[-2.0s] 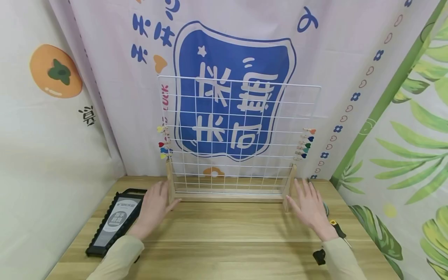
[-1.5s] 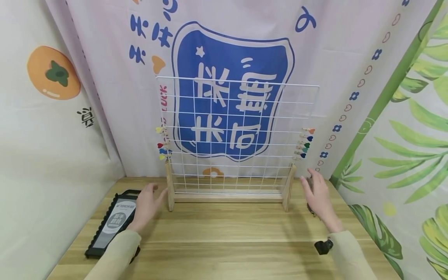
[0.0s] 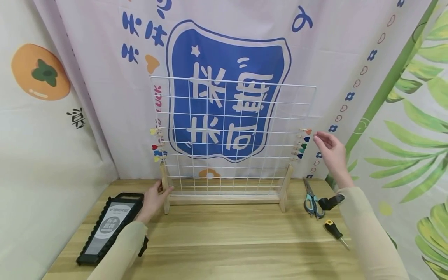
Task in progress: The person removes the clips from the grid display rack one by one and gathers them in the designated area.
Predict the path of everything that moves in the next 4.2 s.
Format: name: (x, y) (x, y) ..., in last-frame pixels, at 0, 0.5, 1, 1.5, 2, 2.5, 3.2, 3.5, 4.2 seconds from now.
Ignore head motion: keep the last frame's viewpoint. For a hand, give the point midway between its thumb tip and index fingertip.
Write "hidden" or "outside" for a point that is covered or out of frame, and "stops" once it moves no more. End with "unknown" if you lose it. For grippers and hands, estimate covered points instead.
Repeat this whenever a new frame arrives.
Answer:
wooden clip with orange heart: (306, 131) (306, 131) (306, 131) (306, 131) (307, 132) (316, 134) (312, 162) (298, 179) (266, 209)
right hand: (311, 134) (306, 132) (303, 130) (304, 130) (305, 131) (315, 134) (311, 163) (296, 180) (262, 208)

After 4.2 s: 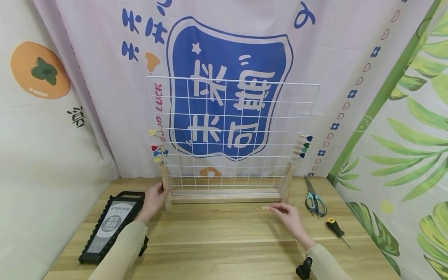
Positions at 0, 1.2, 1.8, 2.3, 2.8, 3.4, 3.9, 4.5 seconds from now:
wooden clip with orange heart: (267, 208) (260, 216) stops
wooden clip with navy heart: (307, 138) (307, 138) (307, 138) (307, 138) (306, 137) (307, 137) (312, 143) (294, 182)
right hand: (264, 207) (256, 214) (271, 193) (311, 144) (304, 137) (307, 137) (312, 144) (291, 183)

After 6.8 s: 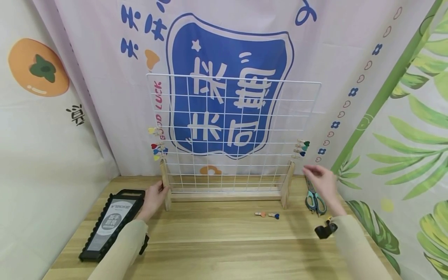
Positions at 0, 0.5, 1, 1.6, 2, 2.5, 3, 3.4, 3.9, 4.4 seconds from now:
wooden clip with dark green heart: (305, 143) (304, 143) (303, 142) (307, 144) (296, 165) (268, 210) (260, 222) stops
right hand: (297, 168) (303, 141) (302, 143) (307, 145) (295, 167) (267, 210) (258, 221) (258, 221) (280, 182) (300, 148)

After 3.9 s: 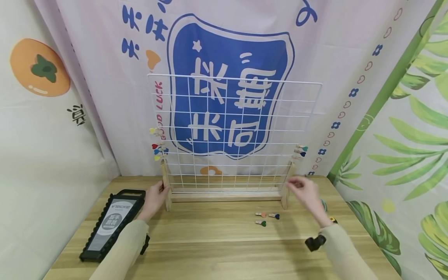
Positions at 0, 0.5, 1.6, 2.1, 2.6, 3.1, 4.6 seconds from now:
wooden clip with teal heart: (302, 148) (303, 148) (305, 147) (302, 165) (285, 202) (274, 223) (275, 225)
right hand: (281, 182) (300, 148) (302, 148) (301, 167) (283, 203) (273, 222) (301, 160)

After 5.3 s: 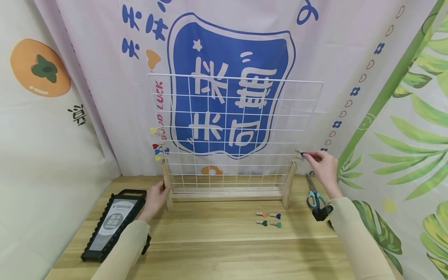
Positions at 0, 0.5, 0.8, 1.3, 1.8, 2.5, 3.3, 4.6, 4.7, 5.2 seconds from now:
wooden clip with navy heart: (301, 153) (303, 154) (303, 161) (287, 191) (267, 224) (261, 233) stops
right hand: (300, 154) (302, 155) (302, 163) (286, 193) (265, 223) (259, 232) (278, 197) (297, 158) stops

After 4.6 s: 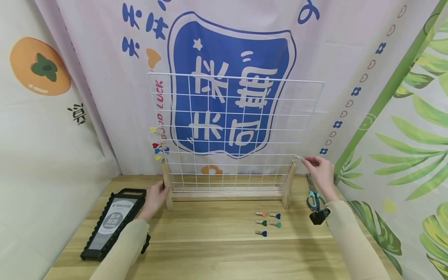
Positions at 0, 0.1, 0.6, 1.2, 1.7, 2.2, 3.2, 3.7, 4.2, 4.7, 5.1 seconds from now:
wooden clip with white heart: (299, 158) (299, 158) (301, 158) (303, 170) (295, 199) (282, 225) (276, 235) stops
right hand: (297, 158) (297, 159) (298, 159) (301, 171) (293, 201) (280, 225) (274, 234) (278, 227) (287, 193) (286, 173) (280, 175)

